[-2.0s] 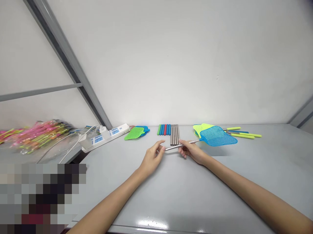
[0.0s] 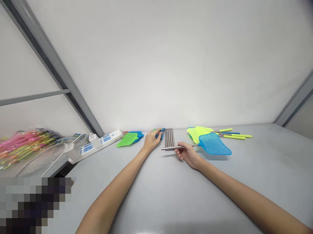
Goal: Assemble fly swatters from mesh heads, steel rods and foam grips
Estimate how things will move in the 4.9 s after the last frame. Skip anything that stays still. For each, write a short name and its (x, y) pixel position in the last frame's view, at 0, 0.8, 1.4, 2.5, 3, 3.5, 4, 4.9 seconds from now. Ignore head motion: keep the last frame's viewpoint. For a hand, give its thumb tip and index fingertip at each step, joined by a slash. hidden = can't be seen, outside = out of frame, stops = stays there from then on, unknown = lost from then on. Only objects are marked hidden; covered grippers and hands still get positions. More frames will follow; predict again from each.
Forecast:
blue mesh swatter head with steel rod: (207, 144) (209, 146) (207, 145) (208, 146) (207, 146) (206, 147) (205, 142) (200, 138)
blue foam grip: (159, 133) (144, 139) (149, 146) (158, 148) (158, 149) (159, 151) (163, 156) (168, 159)
left hand: (162, 133)/(164, 130) (135, 137)/(138, 140) (140, 141)/(143, 146) (149, 142)/(153, 147) (149, 143)/(154, 148) (155, 146)/(155, 151) (167, 158)/(166, 162) (170, 160)/(168, 168)

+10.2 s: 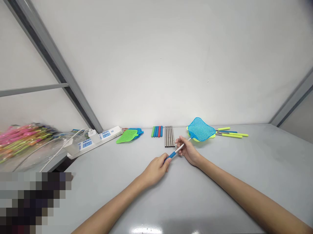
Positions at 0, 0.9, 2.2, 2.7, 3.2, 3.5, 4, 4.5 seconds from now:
blue mesh swatter head with steel rod: (197, 133) (197, 107) (183, 127) (192, 128) (188, 129) (195, 133) (195, 133) (191, 132)
blue foam grip: (169, 159) (172, 159) (172, 173) (166, 167) (171, 171) (160, 166) (164, 172) (170, 180)
left hand: (171, 158)/(168, 167) (176, 155)/(175, 166) (173, 160)/(174, 178) (172, 163)/(168, 175) (174, 163)/(175, 176) (166, 161)/(166, 169) (170, 162)/(169, 175) (174, 164)/(175, 178)
right hand: (181, 136)/(178, 143) (190, 102)/(193, 121) (177, 123)/(183, 136) (183, 124)/(187, 138) (179, 127)/(185, 138) (181, 131)/(185, 142) (178, 134)/(187, 146) (178, 133)/(188, 147)

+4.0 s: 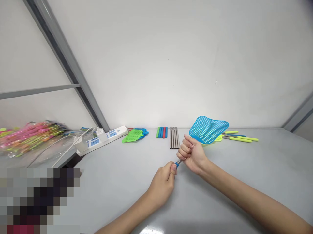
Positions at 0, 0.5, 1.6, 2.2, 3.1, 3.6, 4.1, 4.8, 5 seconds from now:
blue mesh swatter head with steel rod: (202, 135) (198, 134) (198, 135) (200, 136) (207, 132) (201, 134) (197, 137) (199, 136) (204, 147)
blue foam grip: (170, 174) (175, 182) (179, 185) (180, 181) (174, 168) (175, 182) (177, 188) (173, 179) (166, 170)
left hand: (175, 164)/(174, 177) (179, 167)/(181, 181) (185, 168)/(184, 182) (184, 163)/(183, 179) (180, 162)/(176, 172) (185, 167)/(180, 182) (181, 167)/(181, 186) (183, 165)/(181, 181) (177, 166)/(174, 175)
right hand: (184, 135)/(193, 149) (185, 135)/(195, 149) (187, 135)/(196, 150) (188, 136)/(195, 152) (193, 127)/(199, 140) (191, 129)/(191, 144) (185, 135)/(188, 147) (185, 137)/(190, 146) (186, 143)/(193, 154)

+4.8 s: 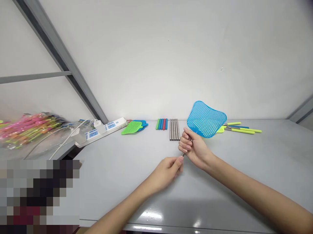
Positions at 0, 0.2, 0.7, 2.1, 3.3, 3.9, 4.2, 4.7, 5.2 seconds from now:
blue mesh swatter head with steel rod: (200, 127) (206, 138) (203, 134) (205, 125) (219, 120) (210, 127) (208, 132) (207, 132) (205, 133)
blue foam grip: (172, 170) (165, 161) (175, 178) (179, 165) (185, 150) (179, 160) (177, 164) stops
left hand: (183, 156)/(181, 172) (177, 156)/(173, 166) (184, 158)/(181, 174) (184, 153)/(184, 167) (178, 152)/(175, 166) (180, 157)/(181, 169) (183, 160)/(177, 172) stops
right hand: (185, 127)/(190, 137) (187, 134)/(193, 145) (188, 134)/(195, 148) (190, 125)/(198, 138) (201, 120)/(209, 128) (192, 128)/(200, 138) (190, 134)/(198, 143) (189, 134)/(197, 143) (187, 135)/(196, 144)

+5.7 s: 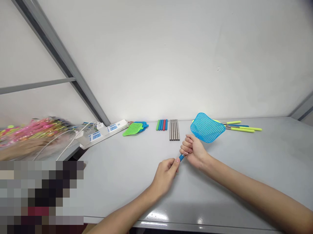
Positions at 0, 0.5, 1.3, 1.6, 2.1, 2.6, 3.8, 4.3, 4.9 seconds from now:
blue mesh swatter head with steel rod: (202, 133) (201, 134) (201, 134) (201, 134) (199, 133) (195, 131) (178, 133) (172, 135) (172, 136)
blue foam grip: (175, 164) (175, 164) (174, 165) (175, 165) (176, 165) (176, 175) (192, 193) (195, 192) (193, 191)
left hand: (180, 158)/(177, 173) (180, 157)/(177, 172) (180, 158)/(177, 173) (179, 158)/(177, 173) (181, 160)/(181, 169) (180, 159)/(182, 172) (191, 171)/(196, 184) (191, 170)/(192, 173) (191, 167)/(186, 178)

